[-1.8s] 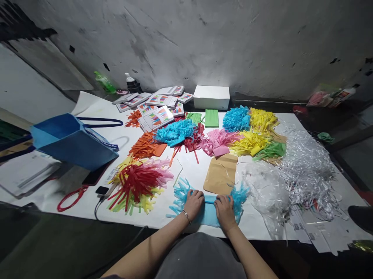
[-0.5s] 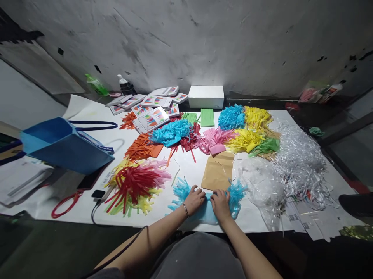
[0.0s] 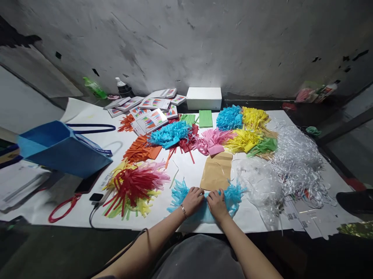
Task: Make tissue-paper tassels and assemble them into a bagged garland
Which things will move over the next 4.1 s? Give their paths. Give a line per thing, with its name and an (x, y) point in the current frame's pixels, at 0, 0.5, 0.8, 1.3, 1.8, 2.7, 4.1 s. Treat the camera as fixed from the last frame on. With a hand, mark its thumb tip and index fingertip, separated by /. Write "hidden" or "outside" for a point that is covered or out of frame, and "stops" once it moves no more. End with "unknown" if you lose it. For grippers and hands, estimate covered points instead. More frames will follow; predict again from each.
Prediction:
light blue fringed tissue tassel: (206, 197) (269, 188) (245, 203) (247, 212) (254, 209) (249, 226) (207, 221)
light blue fringed tissue tassel: (205, 214) (204, 203) (201, 198) stops
left hand: (204, 200)/(204, 201) (204, 211)/(210, 207) (221, 200)/(226, 197) (258, 211)/(250, 213) (260, 208)/(258, 210) (253, 193)/(253, 195) (202, 209)/(204, 212)
right hand: (207, 199)/(206, 201) (284, 185)/(277, 181) (254, 215)/(245, 210) (259, 214)/(252, 208) (262, 210)/(260, 199) (258, 221)/(254, 228) (205, 213)/(205, 222)

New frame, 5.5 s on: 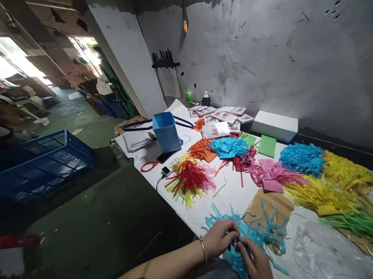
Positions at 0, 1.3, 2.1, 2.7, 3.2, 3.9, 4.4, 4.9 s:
light blue fringed tissue tassel: (235, 253) (198, 175) stops
light blue fringed tissue tassel: (247, 231) (239, 231) (238, 231) (238, 230) (240, 226) (239, 224) (238, 225) (237, 227)
left hand: (236, 236)/(239, 239) (232, 233)/(236, 236) (230, 240)/(233, 240) (230, 241)/(232, 241) (235, 218)/(232, 220) (235, 226)/(239, 221) (234, 229)/(238, 225) (230, 226)/(231, 229)
right hand: (241, 246)/(236, 241) (244, 244)/(245, 227) (244, 247)/(241, 247) (246, 253)/(240, 243) (249, 229)/(248, 234) (240, 233)/(238, 228) (239, 233)/(240, 227) (244, 237)/(242, 232)

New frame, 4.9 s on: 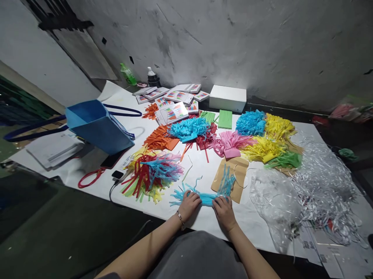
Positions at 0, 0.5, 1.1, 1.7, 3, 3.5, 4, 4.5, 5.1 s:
light blue fringed tissue tassel: (207, 199) (207, 200) (207, 198) (208, 201) (205, 202) (207, 202) (208, 202) (206, 203) (213, 215)
left hand: (200, 202)/(202, 203) (202, 201)/(203, 204) (203, 195)/(201, 198) (206, 202)/(206, 202) (203, 200)/(202, 201) (204, 200)/(201, 200) (205, 203)/(204, 207) (207, 202)/(207, 205) (219, 203)/(219, 206)
right hand: (213, 205)/(211, 202) (213, 205)/(212, 204) (214, 194)/(215, 195) (208, 202)/(207, 202) (206, 203)/(205, 201) (212, 203)/(212, 201) (212, 205)/(208, 202) (210, 206)/(206, 203) (218, 208)/(215, 201)

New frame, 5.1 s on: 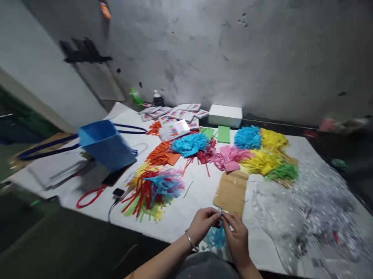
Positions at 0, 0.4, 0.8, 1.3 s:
light blue fringed tissue tassel: (218, 228) (253, 240) (277, 257) (282, 258)
left hand: (223, 214)/(223, 218) (263, 224)/(258, 229) (272, 218)/(273, 221) (272, 219)/(272, 219)
right hand: (223, 220)/(219, 213) (261, 232)/(254, 228) (287, 257)/(278, 258) (292, 253)/(282, 253)

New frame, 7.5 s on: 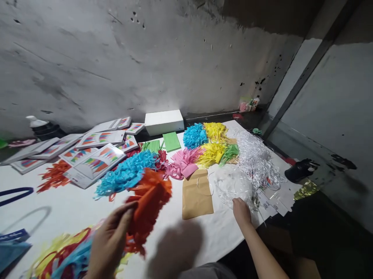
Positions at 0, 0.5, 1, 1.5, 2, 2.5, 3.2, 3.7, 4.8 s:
stack of orange fringed tissue sheets: (149, 203) (173, 225) (162, 233) (178, 220) (185, 226) (185, 236) (185, 237) (186, 237) (178, 236)
left hand: (134, 210)/(135, 204) (162, 221)/(160, 218) (159, 223)/(156, 221) (166, 223)/(166, 219) (170, 243)/(168, 232) (175, 244)/(174, 236) (175, 241)/(176, 235) (179, 245)/(178, 236) (144, 252)/(148, 248)
right hand: (235, 202)/(232, 203) (219, 206)/(219, 210) (253, 200)/(250, 201) (237, 204)/(235, 202) (177, 240)/(178, 245) (175, 245)/(180, 247) (181, 245)/(172, 247) (179, 240)/(182, 243) (198, 212)/(199, 212)

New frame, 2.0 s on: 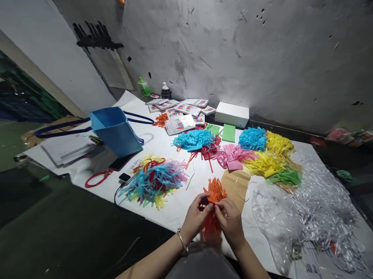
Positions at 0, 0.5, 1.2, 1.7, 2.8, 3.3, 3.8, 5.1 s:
stack of orange fringed tissue sheets: (214, 203) (211, 210) (210, 210) (211, 211) (206, 205) (166, 140) (166, 146) (166, 146)
single orange fringed tissue sheet: hidden hidden hidden hidden (230, 206) (228, 204) (226, 203) (253, 210)
left hand: (212, 204)/(211, 196) (214, 207)/(213, 202) (214, 206)/(214, 202) (215, 211)/(216, 205) (194, 194)/(197, 194) (148, 129)/(146, 130) (208, 182)/(208, 170) (239, 221)/(240, 218)
right hand: (217, 206)/(215, 210) (214, 208)/(216, 212) (217, 212)/(211, 208) (216, 208)/(218, 212) (237, 202)/(235, 202) unknown

